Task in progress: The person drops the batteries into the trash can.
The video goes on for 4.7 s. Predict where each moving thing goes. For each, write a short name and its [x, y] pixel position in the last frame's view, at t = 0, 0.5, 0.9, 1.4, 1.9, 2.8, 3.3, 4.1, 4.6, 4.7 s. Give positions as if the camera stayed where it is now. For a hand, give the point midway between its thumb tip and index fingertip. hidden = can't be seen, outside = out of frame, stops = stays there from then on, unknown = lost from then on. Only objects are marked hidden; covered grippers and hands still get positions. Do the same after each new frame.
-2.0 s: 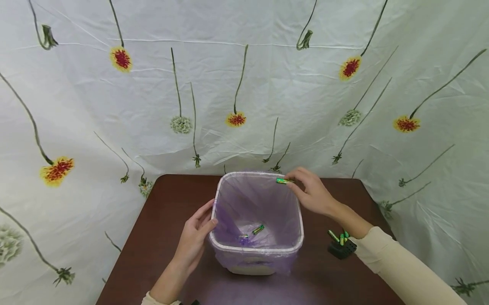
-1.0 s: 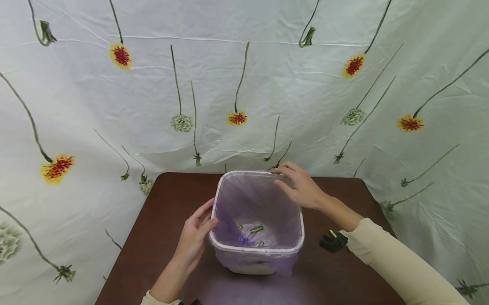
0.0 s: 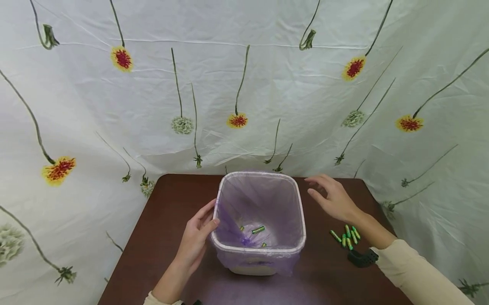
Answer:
green and gold battery: [356, 232] [356, 232] [356, 232] [356, 232] [356, 232] [357, 233] [361, 227] [342, 201] [332, 190] [329, 188]
right hand: [296, 185] [319, 191] [334, 199] [346, 209] [352, 223] [350, 234] [354, 228] [333, 201] [323, 191] [319, 189]

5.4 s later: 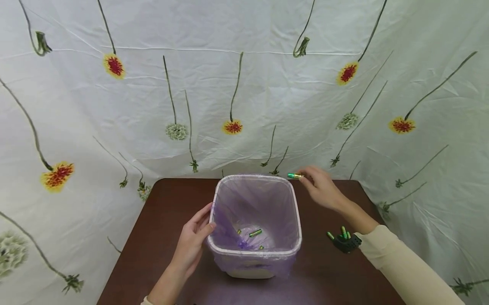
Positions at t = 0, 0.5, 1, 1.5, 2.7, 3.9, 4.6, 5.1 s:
green and gold battery: [295, 176] [275, 174] [259, 187] hidden hidden hidden hidden hidden
left hand: [205, 213] [205, 210] [205, 210] [196, 215] stops
right hand: [287, 177] [268, 176] [254, 174] [255, 183] [297, 195] [337, 232] [336, 246] [340, 249]

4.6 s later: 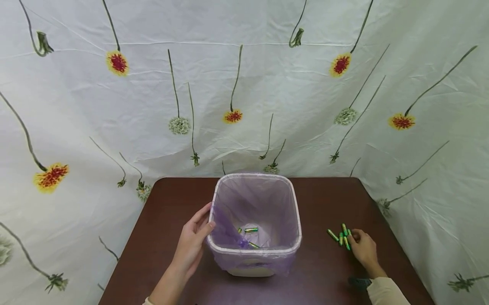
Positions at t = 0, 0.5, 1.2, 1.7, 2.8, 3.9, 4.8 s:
green and gold battery: [350, 235] [352, 235] [356, 223] [350, 212] [308, 181] hidden hidden
right hand: [341, 233] [344, 235] [347, 224] [340, 212] [300, 183] [254, 175] [284, 188]

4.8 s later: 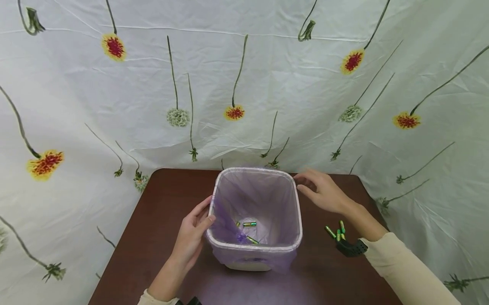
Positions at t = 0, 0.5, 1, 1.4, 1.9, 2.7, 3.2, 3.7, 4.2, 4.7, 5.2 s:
green and gold battery: [343, 237] [343, 237] [343, 237] [343, 237] [343, 237] [348, 240] [350, 237] [348, 225] [342, 213] [329, 194] [300, 179]
right hand: [286, 183] [305, 188] [323, 197] [333, 214] [336, 238] [339, 239] [342, 237] [338, 226] [332, 213] [319, 195] [291, 181]

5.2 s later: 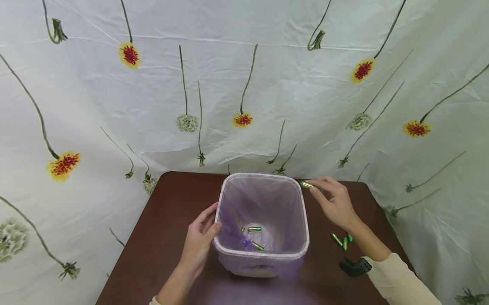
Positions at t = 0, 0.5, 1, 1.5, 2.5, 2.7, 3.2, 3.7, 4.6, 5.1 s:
green and gold battery: [307, 186] [280, 184] [260, 225] stops
green and gold battery: [349, 237] [349, 237] [349, 237] [349, 237] [349, 237] [349, 237] [349, 237] [351, 234] [353, 224] [349, 215]
right hand: [298, 187] [273, 182] [280, 180] [294, 185] [336, 202] [340, 210] [342, 225] [343, 233] [343, 222] [338, 214]

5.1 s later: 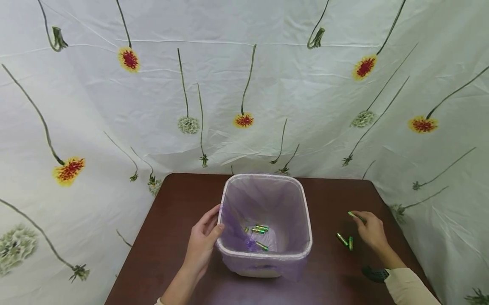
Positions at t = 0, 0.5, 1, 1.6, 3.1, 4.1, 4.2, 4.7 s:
green and gold battery: [353, 215] [344, 205] [337, 196] [327, 182] [262, 226] [265, 240] stops
right hand: [343, 214] [333, 204] [327, 196] [316, 182] [268, 177] [297, 182] [302, 182] [318, 188]

